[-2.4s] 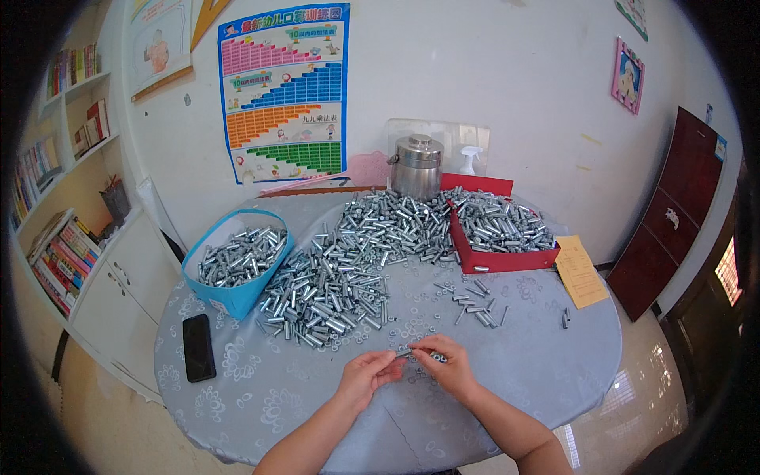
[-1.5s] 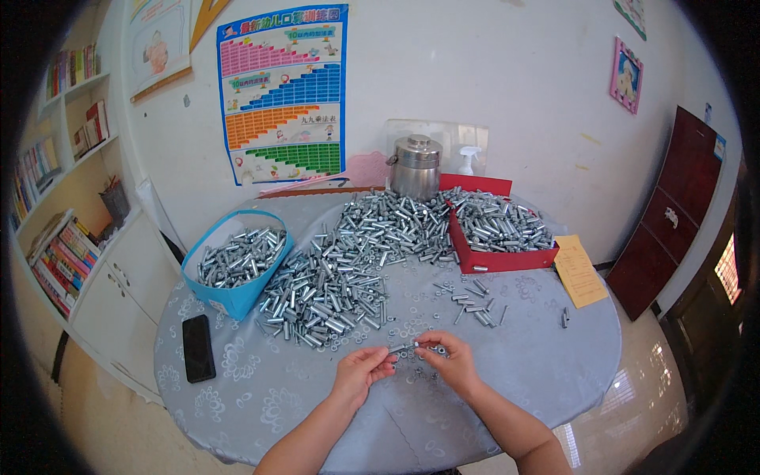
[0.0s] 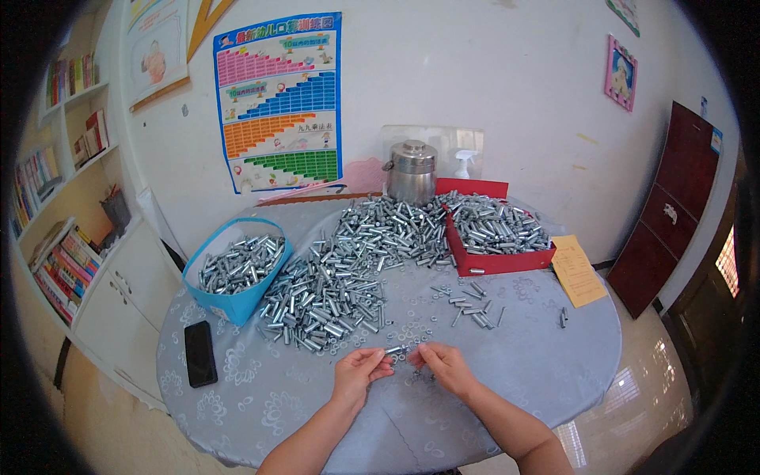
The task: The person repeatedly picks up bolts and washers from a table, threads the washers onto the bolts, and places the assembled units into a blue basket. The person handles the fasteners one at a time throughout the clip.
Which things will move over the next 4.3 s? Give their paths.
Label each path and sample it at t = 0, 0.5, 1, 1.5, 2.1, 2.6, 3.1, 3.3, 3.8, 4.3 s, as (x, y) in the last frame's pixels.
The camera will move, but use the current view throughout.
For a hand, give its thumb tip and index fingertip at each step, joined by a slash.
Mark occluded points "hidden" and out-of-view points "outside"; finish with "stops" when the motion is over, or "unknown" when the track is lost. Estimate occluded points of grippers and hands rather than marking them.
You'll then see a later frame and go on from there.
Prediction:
silver expansion bolt with sleeve: (395, 350) (377, 341) hidden hidden hidden hidden hidden hidden hidden hidden
thin silver bolt: (456, 318) (456, 318) (456, 318) (456, 318) (458, 315) (438, 313) (386, 348) (391, 350) (396, 354) (403, 362)
silver metal sleeve: (480, 321) (478, 322) (476, 323) (471, 321) (485, 309) (475, 311) (424, 342) (415, 346) (411, 351) (408, 361)
small hex nut: (406, 348) (386, 338) hidden hidden hidden hidden hidden hidden hidden hidden
left hand: (379, 352)/(383, 352) (361, 344)/(364, 343) (268, 288)/(267, 283) (349, 322)/(351, 314) (457, 321)/(451, 316) (433, 319)/(430, 309) (373, 346)/(370, 346) (375, 349)/(371, 347) (381, 353)/(384, 354) (391, 360)/(394, 362)
right hand: (421, 348)/(411, 351) (466, 325)/(468, 319) (475, 327)/(478, 320) (473, 326)/(474, 318) (480, 315)/(486, 300) (471, 313)/(471, 302) (430, 342)/(427, 335) (422, 350)/(419, 340) (419, 356)/(418, 347) (411, 368)/(410, 359)

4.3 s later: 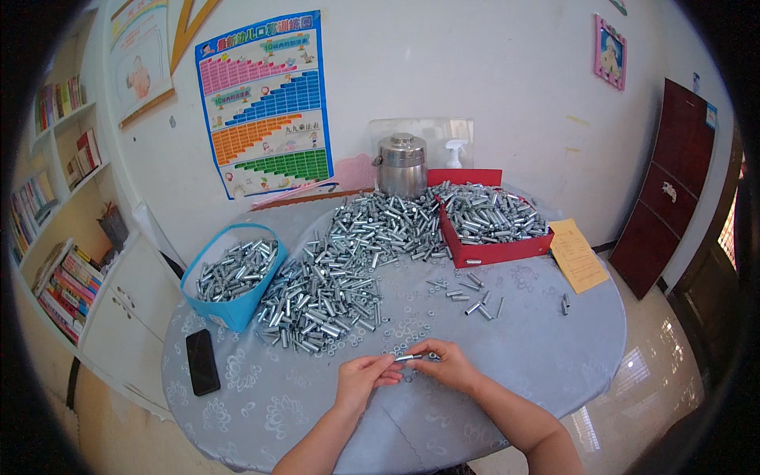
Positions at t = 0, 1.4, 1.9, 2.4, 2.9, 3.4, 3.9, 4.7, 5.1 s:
thin silver bolt: (400, 360) (386, 348) (398, 356) (398, 355) (391, 353) (398, 356) (399, 354) (392, 349) (347, 329)
silver metal sleeve: (405, 359) (388, 347) (399, 355) (398, 355) (391, 353) (398, 356) (399, 354) (392, 349) (347, 328)
small metal washer: hidden (408, 376) (413, 352) (407, 350) (398, 350) hidden hidden hidden hidden
small hex nut: hidden hidden hidden hidden (417, 369) (412, 350) (413, 349) (402, 346) (354, 324)
left hand: (389, 358)/(393, 360) (375, 352)/(377, 349) (383, 357)/(387, 356) (382, 357)/(388, 360) (378, 355)/(383, 356) (380, 356)/(385, 358) (382, 357)/(385, 357) (376, 353)/(379, 353) (337, 334)/(339, 335)
right hand: (411, 365)/(408, 355) (412, 377)/(409, 370) (419, 351)/(414, 344) (415, 355)/(410, 347) (417, 373)/(422, 363) (417, 356)/(417, 343) (422, 343)/(419, 353) (421, 347)/(413, 356) (428, 339)/(421, 351)

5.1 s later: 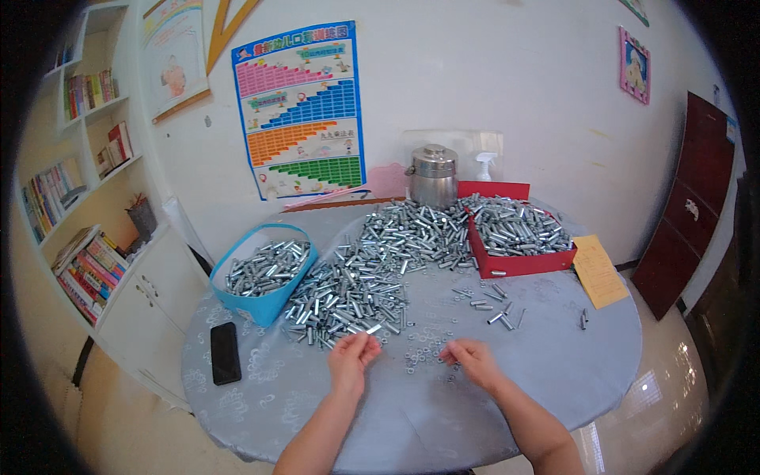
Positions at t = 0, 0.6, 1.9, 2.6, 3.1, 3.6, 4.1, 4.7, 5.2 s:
thin silver bolt: (520, 318) (520, 318) (526, 315) (434, 358) (427, 362) (417, 367) (417, 368) (409, 362) (415, 365)
silver metal sleeve: hidden (312, 314) (391, 341) (426, 369) (426, 370) (418, 372) (418, 372) (411, 363) (413, 365)
small metal washer: hidden hidden hidden hidden hidden hidden hidden (445, 353) (429, 364)
left hand: (362, 335)/(364, 336) (322, 312)/(322, 304) (385, 338)/(388, 331) (427, 378)/(427, 363) (426, 381)/(422, 352) (418, 370)/(414, 348) (418, 369)/(415, 350) (406, 360)/(406, 348) (401, 358)/(403, 357)
right hand: (450, 344)/(442, 357) (477, 320)/(465, 330) (522, 317)/(528, 306) (439, 356)/(441, 338) (436, 360)/(433, 353) (450, 350)/(452, 346) (451, 359)/(452, 354) (448, 354)/(448, 351) (434, 365)/(433, 364)

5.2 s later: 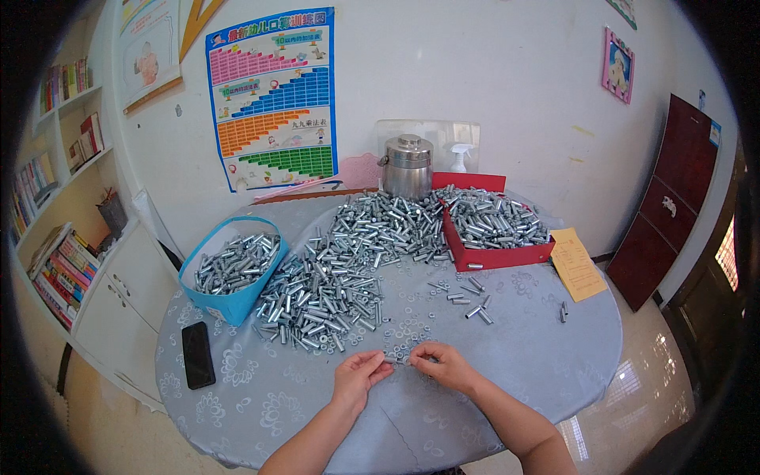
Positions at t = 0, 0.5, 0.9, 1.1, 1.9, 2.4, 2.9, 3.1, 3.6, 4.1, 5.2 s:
right hand: (413, 362)/(412, 361) (413, 359)/(413, 359) (411, 360)/(410, 357) (412, 360)/(411, 354) (440, 353)/(436, 345) (432, 366)/(431, 357) (420, 361)/(416, 348) stops

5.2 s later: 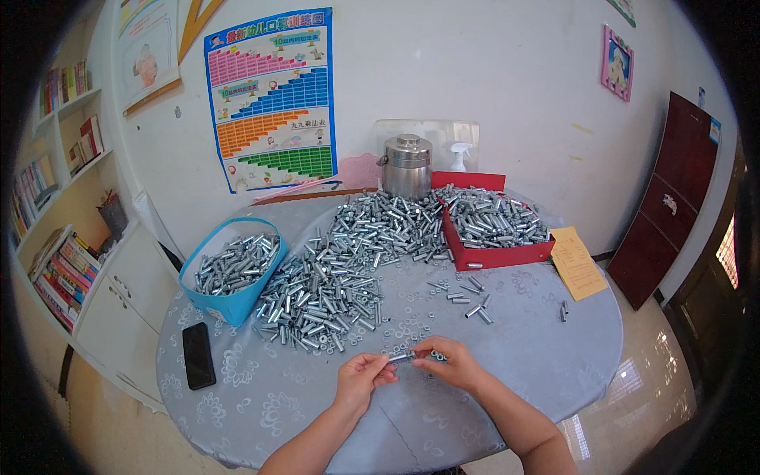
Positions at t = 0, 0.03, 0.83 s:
right hand: (417, 364)/(414, 350) (417, 364)/(414, 350) (425, 348)/(418, 357)

